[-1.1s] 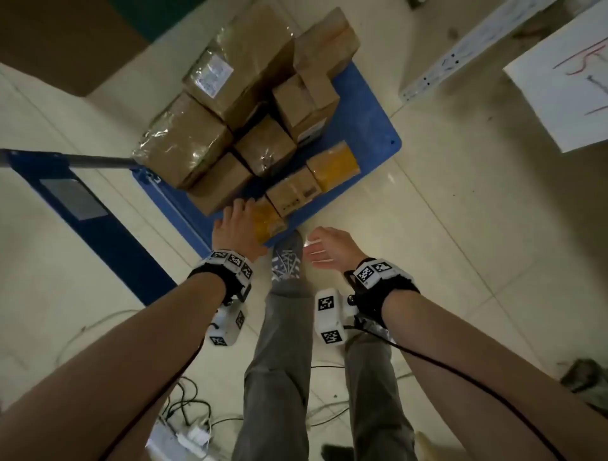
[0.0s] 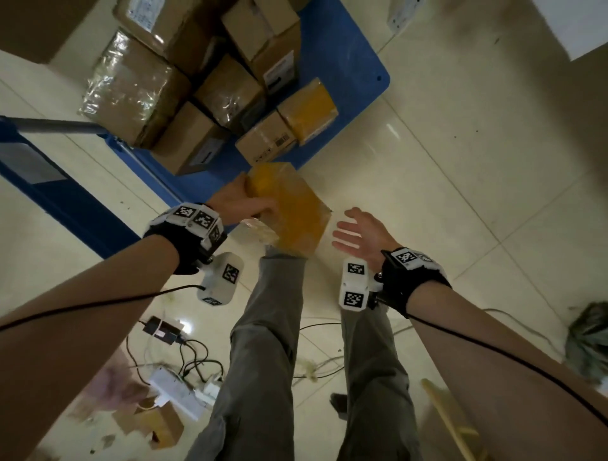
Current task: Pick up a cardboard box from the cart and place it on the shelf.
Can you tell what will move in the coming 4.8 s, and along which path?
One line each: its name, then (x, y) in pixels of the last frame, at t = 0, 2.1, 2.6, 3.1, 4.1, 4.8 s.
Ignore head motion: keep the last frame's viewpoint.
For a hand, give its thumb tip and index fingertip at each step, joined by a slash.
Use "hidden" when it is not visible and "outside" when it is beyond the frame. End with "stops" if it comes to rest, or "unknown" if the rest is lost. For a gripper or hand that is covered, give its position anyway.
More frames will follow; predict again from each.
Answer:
yellow-taped cardboard box: (288, 209) (483, 221) outside outside outside outside
left hand: (285, 202)/(253, 176) (522, 163)/(475, 195) outside outside outside (384, 130)/(382, 141)
right hand: (344, 211)/(341, 216) outside/(557, 240) outside outside outside (508, 139)/(477, 143)

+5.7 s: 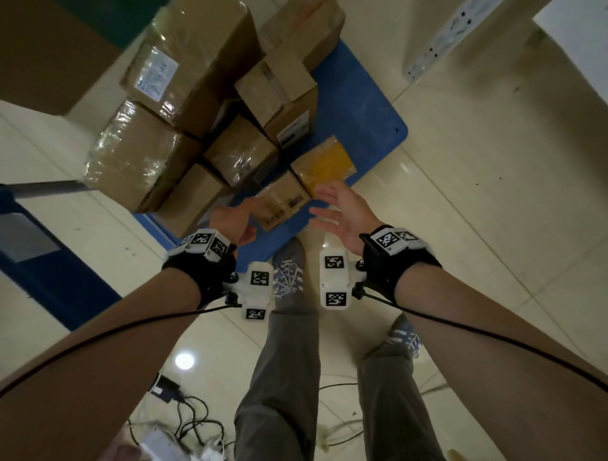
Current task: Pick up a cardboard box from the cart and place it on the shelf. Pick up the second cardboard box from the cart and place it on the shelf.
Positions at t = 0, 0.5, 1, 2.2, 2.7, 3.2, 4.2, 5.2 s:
small brown box with clear tape: (280, 201) (278, 208) (308, 229) (462, 289) (497, 301) (565, 320) outside outside
left hand: (256, 202)/(254, 217) (259, 199)/(250, 201) (312, 270)/(280, 218) (478, 267)/(434, 256) (523, 287)/(483, 285) (598, 303)/(554, 300) outside outside
right hand: (325, 180)/(313, 189) (301, 186)/(296, 193) (323, 223)/(321, 219) (496, 292)/(468, 288) (549, 296)/(496, 301) outside/(569, 324) outside outside

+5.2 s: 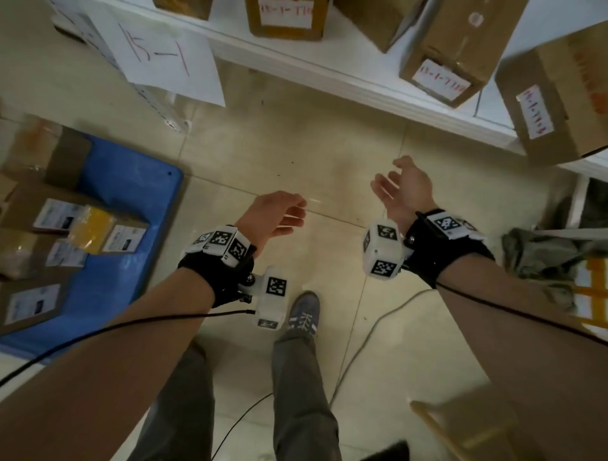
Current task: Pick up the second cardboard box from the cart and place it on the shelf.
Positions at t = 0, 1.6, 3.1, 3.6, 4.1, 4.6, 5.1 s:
long cardboard box with shipping label: (40, 209) (23, 197) (119, 146) (160, 205) (181, 221) (216, 223) (216, 221)
left hand: (300, 197)/(307, 206) outside (14, 134)/(18, 141) (64, 190)/(89, 201) (107, 205)/(138, 222) (117, 192)/(139, 202) (161, 201)/(153, 197)
right hand: (391, 164)/(389, 165) outside/(15, 171) (156, 171)/(186, 168) (176, 218)/(204, 209) (203, 256)/(224, 205) (259, 223)/(257, 227) (259, 243)/(238, 265)

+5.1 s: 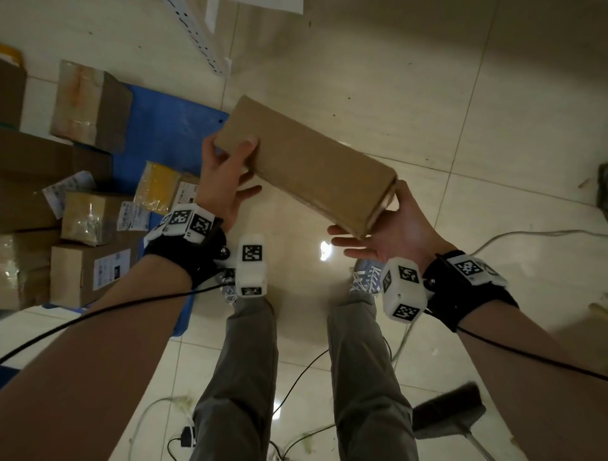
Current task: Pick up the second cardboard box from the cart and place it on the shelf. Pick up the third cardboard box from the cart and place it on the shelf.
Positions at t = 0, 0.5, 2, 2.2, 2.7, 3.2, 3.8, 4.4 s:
long cardboard box with shipping label: (306, 164) (315, 195) hidden hidden hidden hidden hidden hidden
left hand: (254, 140)/(236, 139) (253, 182)/(269, 195) unknown
right hand: (378, 182)/(339, 213) (361, 176)/(325, 234) unknown

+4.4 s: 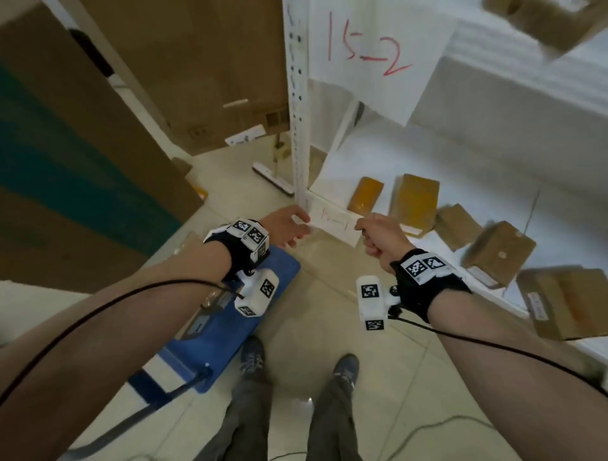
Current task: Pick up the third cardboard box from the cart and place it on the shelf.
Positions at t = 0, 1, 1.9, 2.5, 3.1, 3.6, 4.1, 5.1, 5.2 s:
wide flat cardboard box with shipping label: (190, 321) (190, 321) (202, 322) (233, 330) (274, 320) (289, 318) (294, 311) (310, 324) (316, 319)
left hand: (310, 229)/(307, 224) (186, 326)/(174, 314) (195, 335)/(187, 319) (219, 320)/(212, 316) (239, 324)/(249, 303) (265, 297)/(268, 289) (287, 296)/(268, 280) (296, 309)/(300, 317) (299, 303)/(305, 312)
right hand: (359, 228)/(369, 226) (233, 302)/(233, 304) (224, 315)/(220, 320) (252, 307)/(259, 310) (284, 327)/(294, 313) (312, 315)/(303, 320) (311, 323)/(306, 329) (328, 315)/(319, 321) (334, 311)/(325, 317)

